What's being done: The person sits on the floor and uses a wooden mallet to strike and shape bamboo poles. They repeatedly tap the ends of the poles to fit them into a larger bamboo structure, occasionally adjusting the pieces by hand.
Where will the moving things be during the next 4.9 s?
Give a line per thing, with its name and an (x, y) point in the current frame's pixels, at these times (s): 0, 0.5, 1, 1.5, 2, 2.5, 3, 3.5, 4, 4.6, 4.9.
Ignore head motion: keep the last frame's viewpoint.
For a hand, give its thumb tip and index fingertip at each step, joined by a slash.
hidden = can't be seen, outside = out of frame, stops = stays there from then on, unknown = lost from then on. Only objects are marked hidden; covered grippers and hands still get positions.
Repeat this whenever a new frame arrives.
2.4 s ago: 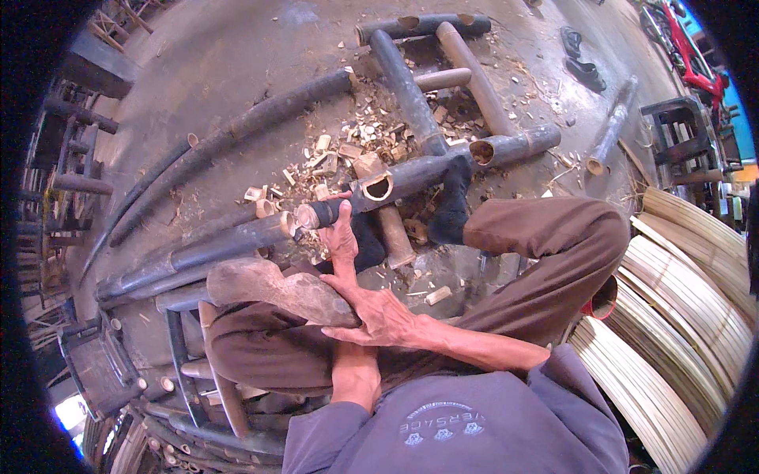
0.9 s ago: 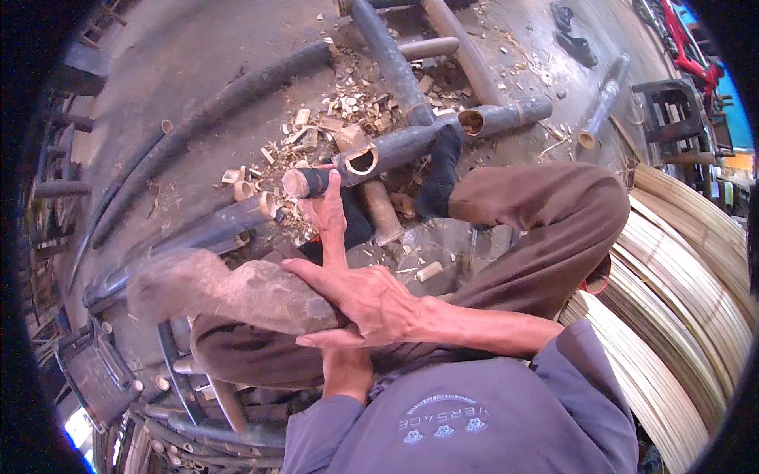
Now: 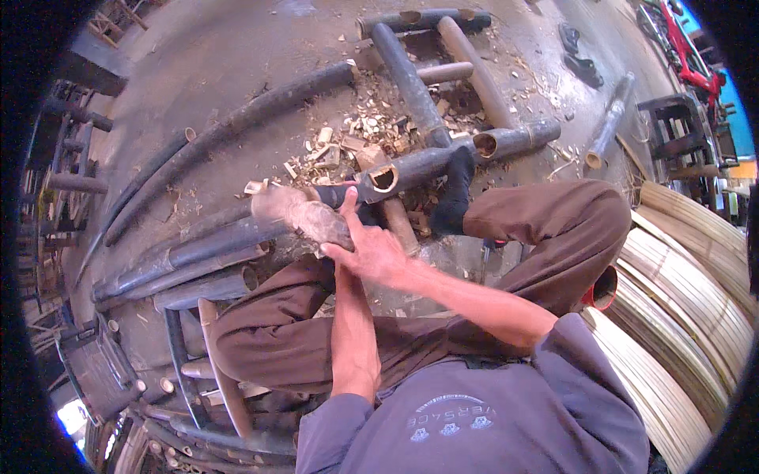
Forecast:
wooden mallet: (302, 216) (233, 292) (397, 177) (552, 167) (548, 177) (562, 157) (476, 178) (482, 171) (470, 176) (295, 233) (282, 258)
carving knife with black-wrapped handle: (337, 196) (328, 203) (387, 183) (445, 165) (441, 165) (444, 172) (441, 166) (440, 164) (375, 148) (336, 196) (329, 199)
left hand: (352, 190)/(344, 183) (352, 190)/(347, 185) (422, 195)/(408, 180) (445, 180)/(436, 160) (446, 176)/(437, 156) (450, 183)/(443, 163) (441, 184)/(435, 163) (443, 178)/(433, 159) (397, 146)/(384, 136) (356, 188)/(349, 180) (348, 195)/(342, 190)
right hand: (303, 291)/(301, 238) (291, 313)/(289, 251) (425, 244)/(441, 200) (547, 205)/(523, 205) (500, 206)/(497, 202) (538, 187)/(542, 185) (479, 211)/(502, 202) (462, 199)/(471, 195) (459, 203)/(467, 199) (334, 276)/(342, 222) (321, 299)/(325, 248)

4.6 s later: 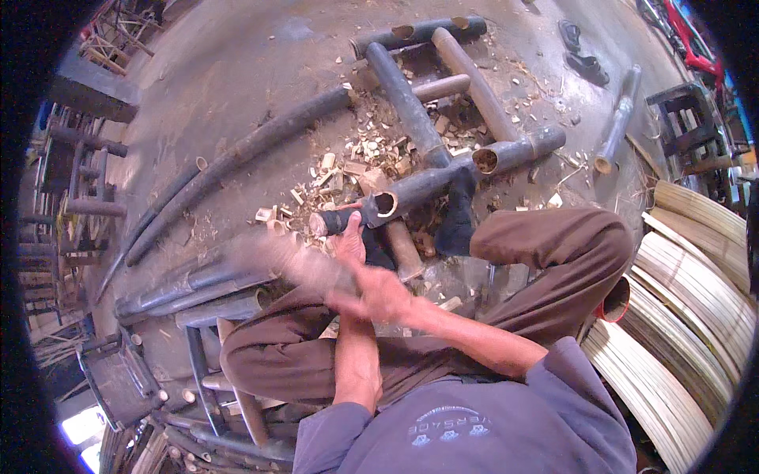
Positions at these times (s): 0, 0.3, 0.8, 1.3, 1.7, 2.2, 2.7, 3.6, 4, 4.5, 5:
wooden mallet: (296, 263) (285, 287) (362, 226) (520, 181) (526, 178) (542, 165) (534, 188) stops
carving knife with black-wrapped handle: (340, 222) (333, 226) (387, 205) (438, 186) (448, 194) (358, 150) (387, 173) (417, 205) (402, 215) (409, 201) (385, 220)
left hand: (359, 213)/(352, 206) (350, 222)/(344, 217) (392, 214)/(382, 204) (448, 200)/(431, 181) (450, 206)/(439, 185) (373, 158)/(355, 152) (389, 187)/(389, 163) (428, 201)/(412, 218) (419, 218)/(404, 235) (392, 189)/(414, 189) (392, 213)/(391, 238)
right hand: (334, 303)/(341, 251) (321, 324)/(325, 276) (395, 272)/(411, 230) (509, 210)/(502, 211) (523, 207)/(507, 212) (539, 169)/(530, 180) (467, 171)/(485, 141) (410, 223)/(412, 212) (397, 228)/(394, 226) (412, 213)/(402, 197) (378, 236)/(385, 214)

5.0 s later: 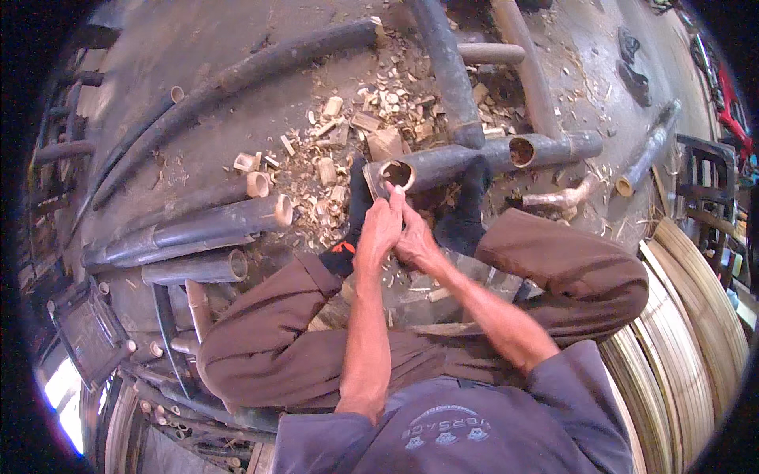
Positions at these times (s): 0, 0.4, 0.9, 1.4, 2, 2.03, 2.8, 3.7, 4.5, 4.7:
carving knife with black-wrapped handle: (387, 193) (408, 213) (397, 212) (367, 182) (424, 162) (422, 167) (404, 208) (404, 119) (423, 150) (403, 146)
left hand: (397, 188)/(389, 211) (398, 192)/(402, 203) (388, 187)/(390, 198) (385, 173)/(361, 184) (403, 146)/(430, 152) (399, 146)/(426, 151) (371, 179)/(356, 172) (321, 115)/(343, 111) (459, 115)/(465, 117) (423, 108)/(426, 110)
right hand: (378, 216)/(388, 186) (395, 226)/(390, 186) (377, 219)/(382, 182) (342, 194)/(367, 175) (420, 184)/(410, 164) (416, 183)/(405, 162) (399, 194)/(388, 194) (393, 76)/(380, 99) (449, 120)/(441, 114) (409, 120)/(400, 113)

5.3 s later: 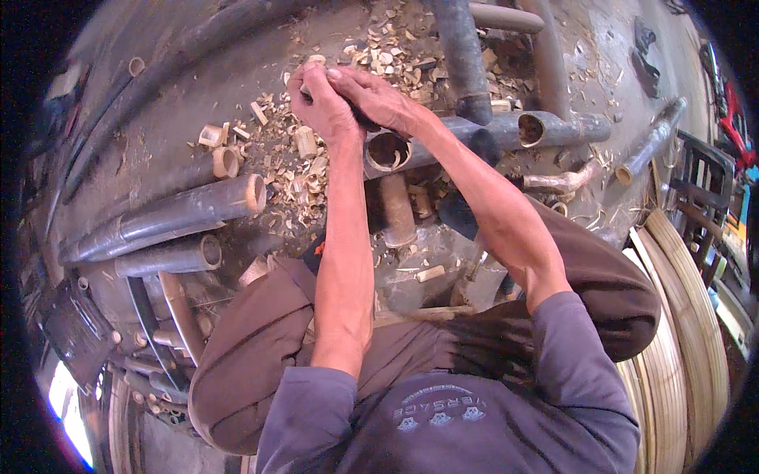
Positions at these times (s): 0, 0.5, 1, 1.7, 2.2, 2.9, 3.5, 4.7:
carving knife with black-wrapped handle: (359, 115) (443, 144) (344, 130) (330, 163) (345, 116) (401, 106) (410, 112) (377, 107)
left hand: (315, 65)/(321, 67) (491, 107)/(483, 105) (313, 69)/(309, 72) (291, 108)/(287, 103) (348, 47)/(351, 50) (368, 48)/(346, 50) (422, 49)/(417, 48) (369, 48)/(378, 50)
right hand: (337, 72)/(327, 71) (483, 120)/(462, 99) (325, 80)/(309, 92) (297, 124)/(288, 129) (354, 63)/(351, 60) (381, 57)/(360, 67) (429, 61)/(406, 59) (373, 60)/(369, 60)

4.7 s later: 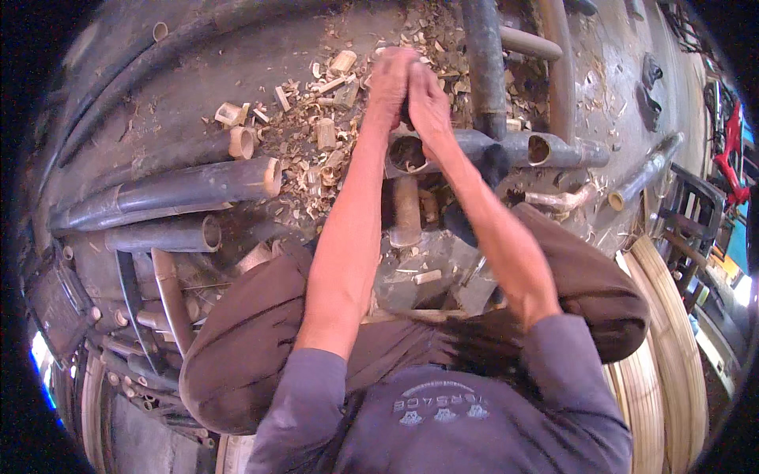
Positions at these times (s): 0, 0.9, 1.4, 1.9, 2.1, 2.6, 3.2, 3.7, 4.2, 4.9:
carving knife with black-wrapped handle: (406, 109) (384, 137) (440, 146) (458, 74) (453, 210) (421, 202) (430, 183) (432, 174) (443, 166) (439, 186)
left hand: (409, 52)/(415, 55) (355, 92)/(337, 94) (502, 103)/(499, 101) (438, 69)/(411, 91) (381, 125)/(438, 138) (446, 213)/(406, 177) (443, 174)/(436, 185) (453, 185)/(420, 191) (465, 154)/(446, 183) (430, 164)/(426, 185)
right hand: (412, 65)/(403, 63) (362, 103)/(348, 111) (488, 113)/(488, 98) (440, 62)/(474, 37) (430, 206)/(479, 174) (393, 212)/(433, 172) (428, 201)/(435, 167) (408, 204)/(432, 174) (443, 196)/(443, 155) (431, 212)/(418, 172)

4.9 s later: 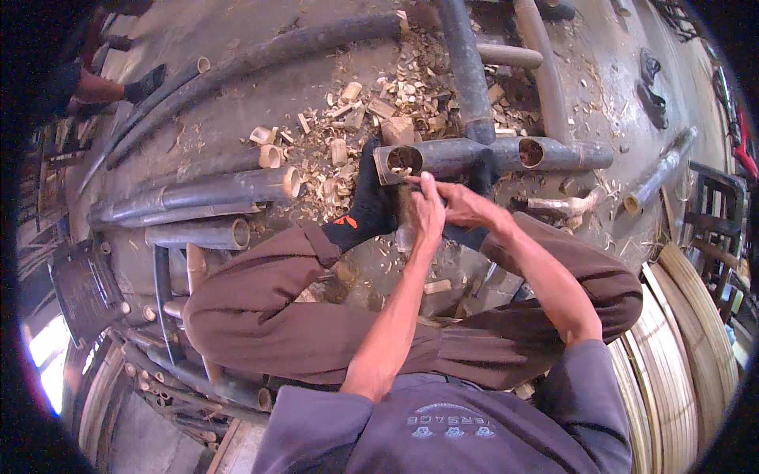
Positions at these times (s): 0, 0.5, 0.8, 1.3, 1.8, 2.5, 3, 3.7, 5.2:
carving knife with black-wrapped handle: (434, 192) (412, 201) (386, 175) (385, 176) (395, 165) (434, 158) (378, 190) (433, 272) (433, 272)
long thick curved bamboo pole: (240, 64) (240, 64) (240, 64) (240, 64) (240, 64) (240, 64) (240, 64) (240, 64) (303, 132)
left hand: (426, 173)/(428, 196) (411, 182)/(402, 191) (408, 182)/(389, 192) (402, 182)/(390, 195) (400, 167)/(381, 166) (422, 140)/(444, 151) (329, 134)/(330, 140) (402, 161)/(383, 141) (306, 126)/(322, 129)
right hand: (428, 215)/(416, 181) (393, 215)/(397, 178) (375, 200)/(386, 174) (381, 215)/(392, 177) (361, 163)/(379, 158) (423, 177)/(418, 157) (385, 157)/(389, 154) (421, 159)/(423, 156) (551, 245)/(561, 178)

